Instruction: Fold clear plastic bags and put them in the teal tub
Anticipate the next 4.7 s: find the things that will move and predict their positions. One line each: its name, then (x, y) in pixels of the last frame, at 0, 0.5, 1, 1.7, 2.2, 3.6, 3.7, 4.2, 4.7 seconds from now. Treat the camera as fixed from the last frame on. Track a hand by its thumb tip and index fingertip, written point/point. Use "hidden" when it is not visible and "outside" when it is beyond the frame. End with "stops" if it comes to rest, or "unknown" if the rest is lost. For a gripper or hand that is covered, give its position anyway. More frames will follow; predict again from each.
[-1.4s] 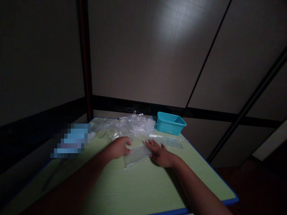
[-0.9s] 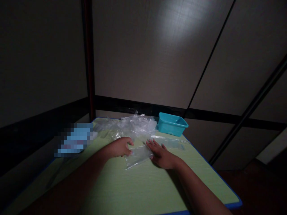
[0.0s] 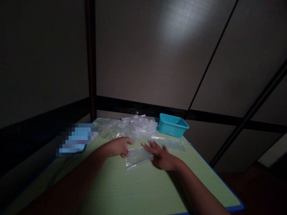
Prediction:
left hand: (128, 154)/(133, 146) (131, 150)/(134, 140) (141, 163)/(142, 144) (143, 166)/(142, 145) stops
right hand: (154, 162)/(146, 144) (153, 162)/(144, 147) (154, 162)/(144, 148) (153, 161)/(148, 144) (150, 152)/(146, 143) (149, 154)/(146, 143) (149, 154)/(146, 143) (151, 153)/(147, 143) (150, 160)/(145, 148)

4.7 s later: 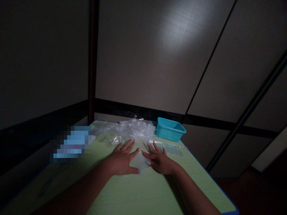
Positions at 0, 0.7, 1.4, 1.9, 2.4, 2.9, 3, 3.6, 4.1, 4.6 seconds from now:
clear plastic bag: (139, 162) (138, 161) (140, 162) (140, 162) (139, 164) (135, 160) (133, 161) (137, 162) (142, 160) (145, 163)
left hand: (140, 174)/(140, 149) (137, 174)/(138, 147) (139, 171)/(144, 152) (138, 176)/(135, 160) (133, 182)/(133, 158) (161, 206)/(163, 162) (162, 207)/(163, 163) (157, 190)/(155, 162) (155, 181)/(152, 156) (149, 177)/(145, 157)
right hand: (148, 165)/(143, 152) (149, 167)/(144, 152) (148, 164)/(144, 149) (147, 171)/(143, 152) (148, 171)/(144, 151) (149, 168)/(145, 151) (149, 168)/(145, 151) (147, 170)/(144, 151) (147, 171)/(145, 151) (149, 164)/(147, 148)

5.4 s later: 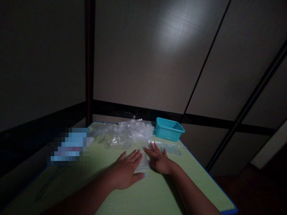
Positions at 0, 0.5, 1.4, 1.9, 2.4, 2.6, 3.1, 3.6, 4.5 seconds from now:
clear plastic bag: (143, 164) (142, 164) (143, 158) (148, 154) (148, 162) (146, 168) (149, 171) (150, 167) (151, 169)
right hand: (151, 164)/(145, 148) (150, 163)/(143, 155) (147, 161)/(146, 162) (155, 147)/(155, 148) (154, 147)/(155, 149) (151, 150)/(153, 154) (152, 153)/(151, 155) stops

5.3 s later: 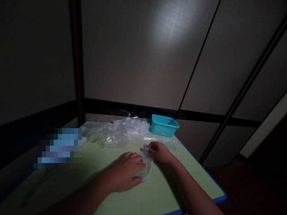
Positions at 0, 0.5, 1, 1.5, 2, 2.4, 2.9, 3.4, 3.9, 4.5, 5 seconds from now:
clear plastic bag: (146, 164) (146, 162) (146, 162) (144, 161) (144, 159) (144, 159) (143, 160) (140, 162) (139, 160) (136, 159) (136, 159)
left hand: (143, 182)/(149, 169) (142, 181)/(149, 168) (142, 181)/(149, 168) (141, 180)/(149, 165) (141, 177)/(147, 162) (140, 176)/(147, 159) (138, 178)/(144, 160) (139, 178)/(143, 161) (137, 158)/(136, 156) (128, 156)/(130, 141) (124, 153)/(127, 138)
right hand: (147, 149)/(148, 152) (149, 159)/(150, 155) (148, 156)/(150, 155) (146, 151)/(150, 152) (145, 160)/(143, 150) (146, 153)/(141, 149) (146, 154)/(141, 145) (142, 158)/(135, 148) (143, 160)/(135, 148) (147, 163)/(132, 153) (148, 163)/(130, 154)

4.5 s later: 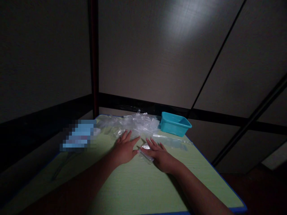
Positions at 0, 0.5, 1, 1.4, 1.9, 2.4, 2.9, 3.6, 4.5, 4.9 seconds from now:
left hand: (137, 151)/(140, 136) (134, 147)/(137, 133) (135, 148)/(137, 133) (138, 149)/(138, 134) (142, 157)/(141, 139) (142, 158)/(141, 137) (142, 161)/(140, 133) (142, 161)/(139, 133) (142, 154)/(143, 133) (140, 157)/(143, 135)
right hand: (157, 159)/(142, 148) (157, 160)/(140, 149) (154, 159)/(141, 145) (154, 158)/(142, 145) (154, 158)/(142, 143) (151, 158)/(140, 145) (149, 159)/(138, 150) (149, 159)/(138, 149) (154, 156)/(143, 142) (153, 157)/(142, 143)

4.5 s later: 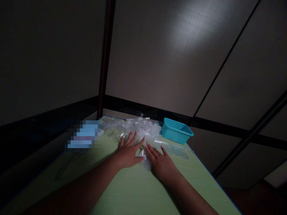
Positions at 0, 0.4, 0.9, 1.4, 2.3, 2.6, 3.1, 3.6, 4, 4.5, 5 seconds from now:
clear plastic bag: (145, 159) (144, 159) (145, 160) (142, 156) (144, 159) (144, 159) (144, 159) (146, 162) (148, 164) (149, 163) (146, 166)
left hand: (143, 159)/(145, 138) (142, 163)/(146, 140) (142, 163)/(145, 140) (143, 162)/(144, 140) (139, 143)/(138, 144) (142, 148)/(142, 145) (139, 150)/(142, 146) (164, 179)/(163, 153) (156, 171)/(149, 154) (154, 176)/(149, 155) (159, 192)/(152, 152)
right hand: (156, 163)/(145, 147) (154, 163)/(144, 148) (155, 162)/(143, 148) (150, 160)/(145, 144) (150, 159)/(150, 142) (150, 160)/(149, 143) (150, 160)/(148, 143) (148, 164)/(146, 147) (149, 160)/(147, 145) (153, 155)/(151, 143) (148, 168)/(145, 152)

